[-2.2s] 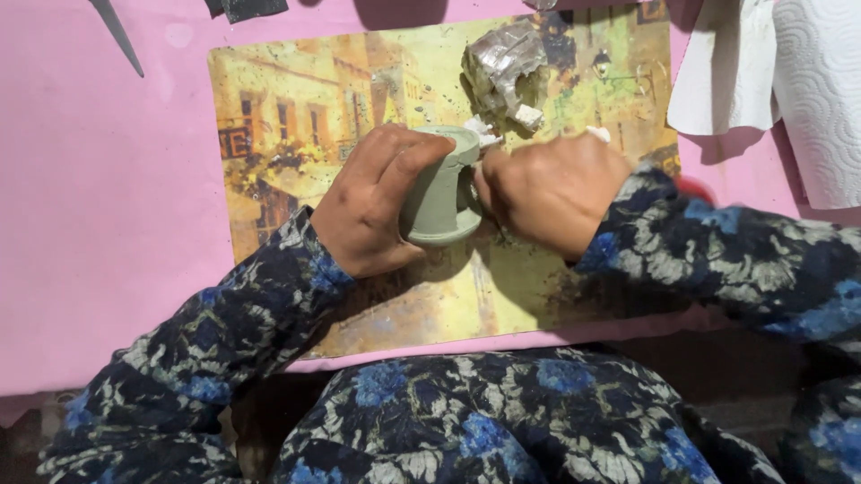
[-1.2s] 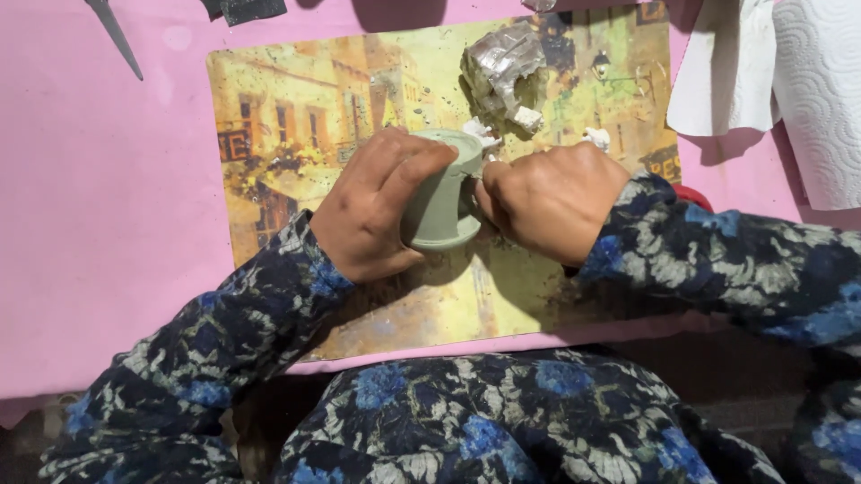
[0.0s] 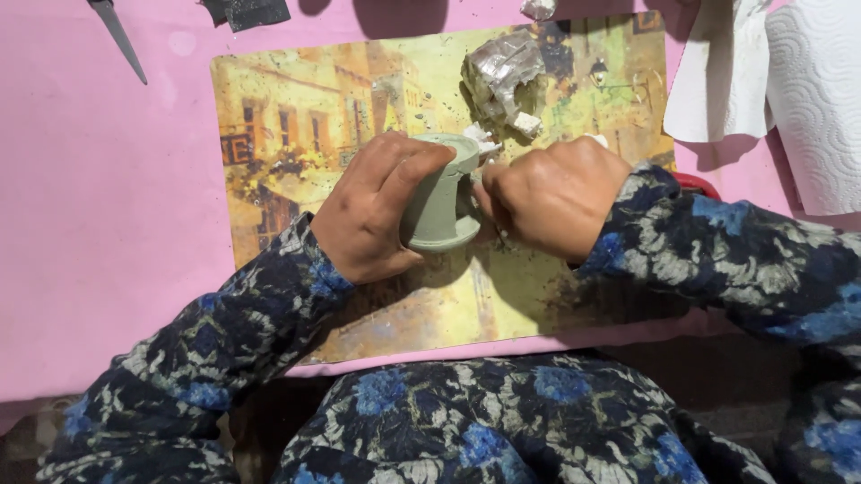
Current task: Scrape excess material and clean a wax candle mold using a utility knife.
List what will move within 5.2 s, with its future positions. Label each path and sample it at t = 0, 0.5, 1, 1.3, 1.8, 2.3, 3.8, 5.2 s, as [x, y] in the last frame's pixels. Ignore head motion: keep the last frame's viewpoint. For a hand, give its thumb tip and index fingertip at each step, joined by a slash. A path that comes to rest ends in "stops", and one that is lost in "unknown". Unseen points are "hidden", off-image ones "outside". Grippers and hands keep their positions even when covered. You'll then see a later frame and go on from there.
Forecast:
right hand: [488, 198]/[510, 191] [477, 202]/[509, 199] [481, 197]/[512, 197] [480, 206]/[522, 215] [486, 193]/[514, 191] [482, 207]/[515, 214] [471, 190]/[505, 198] [474, 197]/[501, 203]

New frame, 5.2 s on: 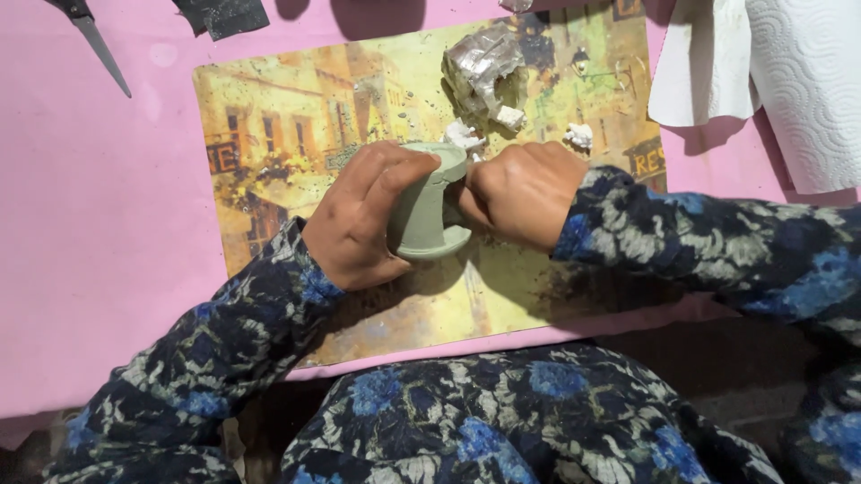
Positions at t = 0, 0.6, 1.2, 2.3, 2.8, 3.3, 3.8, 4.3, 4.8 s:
utility knife: hidden [464, 196] [465, 193] [470, 190] [473, 199] [477, 194] [477, 193] [476, 178] [477, 192]
right hand: [463, 194]/[491, 199] [466, 199]/[498, 207] [470, 209]/[495, 219] [470, 202]/[505, 201] [468, 213]/[509, 215] [473, 203]/[519, 212] [476, 205]/[514, 204] [474, 190]/[510, 190] [476, 205]/[517, 208]

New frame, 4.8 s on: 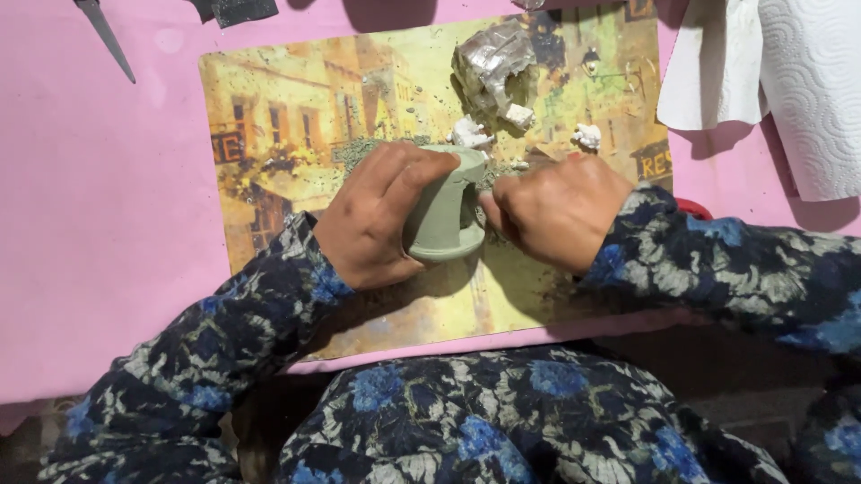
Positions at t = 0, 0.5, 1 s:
utility knife: [486, 190] [478, 186] [483, 168]
right hand: [484, 203]/[526, 207] [477, 196]/[520, 205] [479, 181]/[521, 181]

